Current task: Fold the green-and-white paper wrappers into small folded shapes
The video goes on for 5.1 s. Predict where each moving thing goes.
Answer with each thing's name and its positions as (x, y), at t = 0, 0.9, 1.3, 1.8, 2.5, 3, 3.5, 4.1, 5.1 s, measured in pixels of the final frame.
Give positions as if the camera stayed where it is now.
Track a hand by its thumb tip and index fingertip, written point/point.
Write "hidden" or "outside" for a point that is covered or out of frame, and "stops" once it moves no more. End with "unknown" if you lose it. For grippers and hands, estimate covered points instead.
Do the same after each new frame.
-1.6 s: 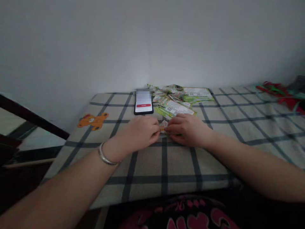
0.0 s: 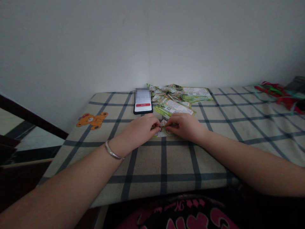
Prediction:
left hand: (159, 128)/(157, 129) (156, 131)/(164, 131) (156, 131)/(161, 131) (153, 130)/(160, 134) (148, 131)/(154, 135) (148, 132)/(152, 136) (153, 131)/(152, 137) (150, 132)/(150, 137) (156, 128)/(157, 126)
right hand: (167, 128)/(166, 128) (171, 127)/(166, 129) (171, 130)/(166, 134) (172, 131)/(169, 133) (181, 129)/(175, 134) (183, 128)/(179, 133) (184, 129)/(180, 133) (188, 129)/(182, 134) (173, 131)/(169, 128)

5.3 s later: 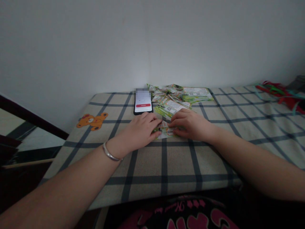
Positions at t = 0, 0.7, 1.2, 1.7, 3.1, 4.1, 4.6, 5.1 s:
green-and-white folded paper wrapper: (164, 130) (164, 132) (165, 131) (169, 123) (165, 135) (167, 137) (166, 137) (165, 135)
left hand: (161, 133)/(162, 123) (161, 132)/(162, 123) (162, 129)/(164, 124) (163, 125)/(165, 126) (154, 137)/(165, 132) (159, 134)/(167, 136) (160, 135)/(164, 133) (160, 135)/(164, 133)
right hand: (174, 131)/(169, 129) (173, 132)/(170, 127) (174, 129)/(173, 128) (176, 122)/(176, 124) (175, 129)/(170, 126) (175, 135)/(165, 125) (173, 136)/(167, 129) (172, 139)/(170, 132)

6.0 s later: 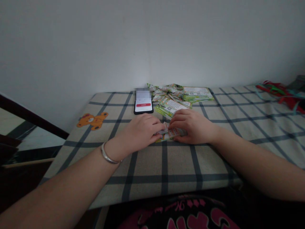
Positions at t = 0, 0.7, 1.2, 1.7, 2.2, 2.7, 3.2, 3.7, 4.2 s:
green-and-white folded paper wrapper: (166, 134) (167, 130) (166, 128) stops
right hand: (175, 138)/(169, 130) (172, 133)/(176, 133) (173, 130)/(176, 132) (172, 129)/(170, 130) (171, 129)/(171, 130) (171, 129)/(170, 130) (172, 132)/(168, 135) (172, 133)/(169, 136) (173, 133)/(171, 135)

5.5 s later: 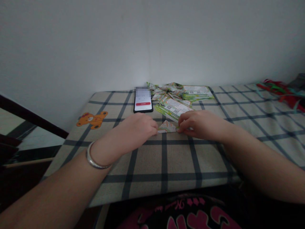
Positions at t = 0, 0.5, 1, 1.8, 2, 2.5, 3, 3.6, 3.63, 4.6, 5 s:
green-and-white folded paper wrapper: (167, 127) (167, 127) (167, 127) (167, 130) (166, 130) (165, 131) (164, 133) (163, 133) (163, 133) (166, 126) (162, 127)
left hand: (153, 130)/(157, 136) (149, 131)/(152, 136) (150, 132)/(152, 137) (162, 132)/(159, 123) (164, 137)/(164, 122) (165, 137)/(163, 127) (164, 139)/(160, 128) (163, 131)/(162, 128) (163, 131)/(163, 128) (163, 128)/(162, 126) (165, 126)/(162, 126)
right hand: (184, 131)/(181, 134) (188, 130)/(185, 135) (188, 131)/(187, 134) (176, 133)/(173, 128) (175, 134)/(170, 128) (173, 132)/(170, 128) (171, 133)/(170, 128) (172, 128)/(171, 128) (172, 128)/(171, 128) (174, 126)/(172, 129) (175, 123)/(174, 124)

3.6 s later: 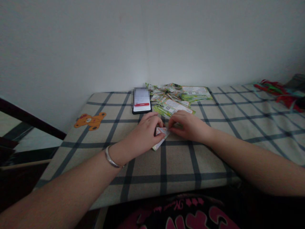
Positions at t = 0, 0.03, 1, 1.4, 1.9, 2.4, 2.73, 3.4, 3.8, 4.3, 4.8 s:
green-and-white folded paper wrapper: (163, 134) (162, 134) (165, 127) (161, 129) (161, 129) (163, 129) (165, 126) (165, 127) (165, 128) (165, 128) (165, 125)
right hand: (171, 129)/(170, 129) (171, 129)/(170, 129) (173, 128)/(171, 130) (174, 125)/(173, 125) (172, 125)/(171, 122) (171, 125)/(170, 125) (171, 125)/(171, 125) (171, 125)/(171, 126) (171, 126)/(168, 127) (171, 126)/(168, 126) (171, 124)/(173, 126)

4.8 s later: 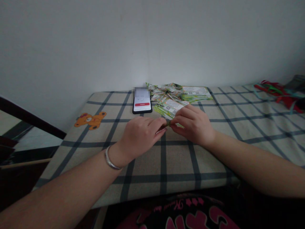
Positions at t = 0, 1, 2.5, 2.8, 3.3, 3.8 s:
green-and-white folded paper wrapper: (166, 125) (163, 127) (164, 120) stops
left hand: (164, 129)/(163, 125) (165, 127)/(163, 130) (162, 123)/(161, 121) (161, 124)/(160, 120) (160, 121)/(161, 116) (157, 122)/(162, 115)
right hand: (172, 124)/(173, 126) (171, 128)/(171, 128) (176, 118)/(177, 119) (175, 116)/(174, 112) (168, 130)/(162, 125) (171, 127)/(164, 122)

